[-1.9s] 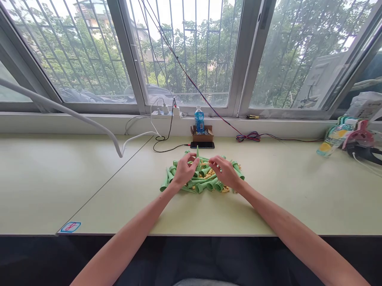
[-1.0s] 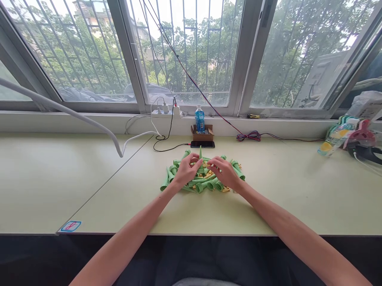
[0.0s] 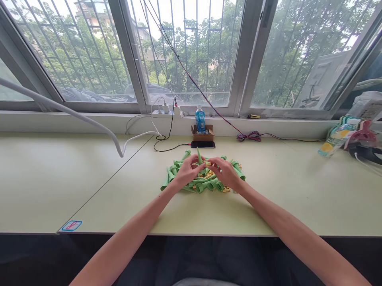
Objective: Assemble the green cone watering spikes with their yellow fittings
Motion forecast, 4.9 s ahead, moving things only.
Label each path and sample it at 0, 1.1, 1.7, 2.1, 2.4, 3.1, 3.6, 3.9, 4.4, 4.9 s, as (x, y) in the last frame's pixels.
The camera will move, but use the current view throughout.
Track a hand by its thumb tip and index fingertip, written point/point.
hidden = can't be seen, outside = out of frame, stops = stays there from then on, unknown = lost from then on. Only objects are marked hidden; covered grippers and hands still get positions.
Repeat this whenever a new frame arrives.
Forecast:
right hand: (209, 167)/(206, 164) (209, 166)/(209, 167) (209, 167)/(207, 165) (210, 166)/(209, 169) (209, 167)/(208, 167) (210, 167)/(210, 170) (210, 168)/(210, 170) (209, 167)/(210, 169) (210, 166)/(213, 172) (210, 168)/(212, 173)

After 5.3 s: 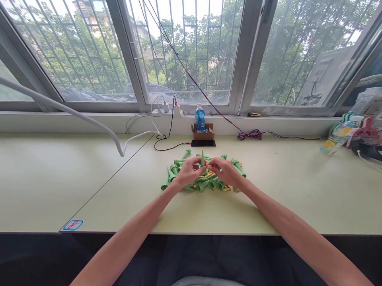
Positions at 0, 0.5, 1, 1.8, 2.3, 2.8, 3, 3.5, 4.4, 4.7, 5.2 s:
green cone watering spike: (202, 160) (203, 160) (204, 162) (204, 161) (207, 164) (228, 152) stops
left hand: (209, 167)/(208, 166) (209, 168)/(208, 168) (207, 169)/(207, 168) (208, 168)/(208, 164) (209, 172)/(210, 161) (207, 167)/(208, 160) (207, 167)/(208, 163) (208, 167)/(208, 165) (207, 167)/(208, 165) (207, 167)/(208, 165) (202, 162)/(203, 161)
right hand: (209, 167)/(210, 168) (210, 167)/(212, 171) (210, 166)/(214, 172) (213, 161)/(214, 166) (210, 166)/(213, 169) (232, 147)/(233, 150) (235, 146)/(235, 150) (231, 149)/(233, 154) (229, 151)/(230, 155) (228, 152)/(228, 155) (220, 151)/(219, 150)

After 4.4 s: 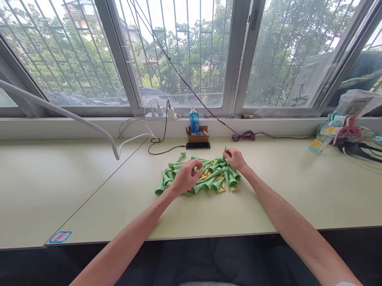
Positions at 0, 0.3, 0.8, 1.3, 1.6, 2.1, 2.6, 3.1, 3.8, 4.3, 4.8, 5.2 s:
green cone watering spike: hidden hidden hidden hidden (199, 163) (200, 161) (197, 158) (198, 155) (192, 153) (194, 152) stops
left hand: (203, 169)/(203, 168) (203, 170)/(203, 168) (197, 164)/(198, 163) (197, 164)/(198, 164) (197, 164)/(198, 164) (198, 161)/(198, 163) (199, 159)/(200, 161) (200, 161)/(201, 163) (198, 159)/(196, 161) (199, 161)/(197, 162) (196, 158)/(198, 162) (198, 160)/(198, 165)
right hand: (224, 153)/(225, 156) (223, 154)/(224, 157) (215, 154)/(214, 153) (201, 171)/(197, 168) (201, 171)/(199, 170) (206, 164)/(200, 161) (205, 167)/(198, 166) (206, 166)/(200, 164) (204, 178)/(203, 179) (206, 174)/(205, 179) (208, 165)/(206, 167) (207, 165)/(204, 166)

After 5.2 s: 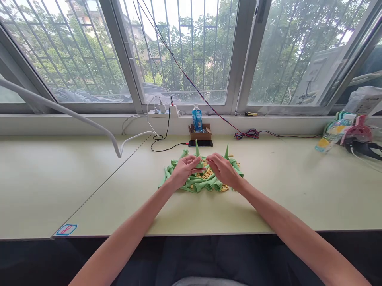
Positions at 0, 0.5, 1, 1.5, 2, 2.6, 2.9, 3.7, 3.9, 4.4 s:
green cone watering spike: (198, 153) (196, 155) (194, 152) (198, 161) (201, 161) (201, 161) hidden hidden hidden (201, 164)
small yellow fitting: (207, 160) (206, 158) (207, 147) (210, 158) (210, 159) (210, 159) (208, 161) (208, 163) (209, 160) (210, 160)
left hand: (201, 158)/(200, 162) (198, 153)/(201, 160) (202, 157)/(199, 161) (203, 167)/(199, 161) (204, 167)/(199, 160) (205, 165)/(203, 164) (207, 163)/(207, 165) (206, 163)/(206, 168) (202, 160)/(200, 165) (204, 169)/(200, 169)
right hand: (209, 163)/(206, 163) (210, 162)/(205, 161) (211, 149)/(207, 149) (213, 161)/(210, 162) (212, 161)/(210, 162) (213, 160)/(210, 162) stops

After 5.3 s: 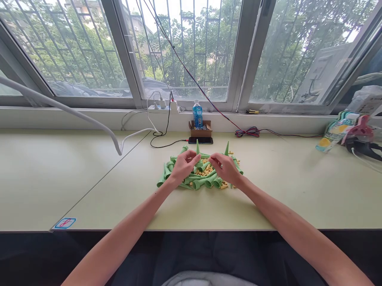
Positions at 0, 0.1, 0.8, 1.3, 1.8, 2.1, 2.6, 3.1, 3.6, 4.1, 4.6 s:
green cone watering spike: (198, 150) (198, 151) (200, 153) (202, 155) (205, 156) (206, 158) (206, 166) (205, 165) (206, 158) (206, 162) (203, 155)
left hand: (202, 155)/(199, 159) (203, 156)/(199, 159) (206, 158)/(200, 161) (207, 162)/(200, 162) (207, 162)/(203, 158) (202, 154)/(200, 158) (206, 159)/(204, 162) (208, 164)/(209, 157) (201, 152)/(202, 170) (204, 157)/(204, 170) (209, 164)/(204, 167)

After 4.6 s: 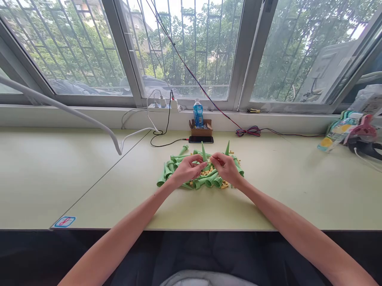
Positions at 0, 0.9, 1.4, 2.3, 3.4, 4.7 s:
green cone watering spike: (204, 154) (208, 160) (207, 165) (207, 163) (207, 162) (206, 156)
left hand: (209, 164)/(205, 166) (205, 155)/(204, 164) (207, 158)/(204, 170) (206, 164)/(204, 168) (206, 156)/(205, 171) (208, 166)/(205, 171)

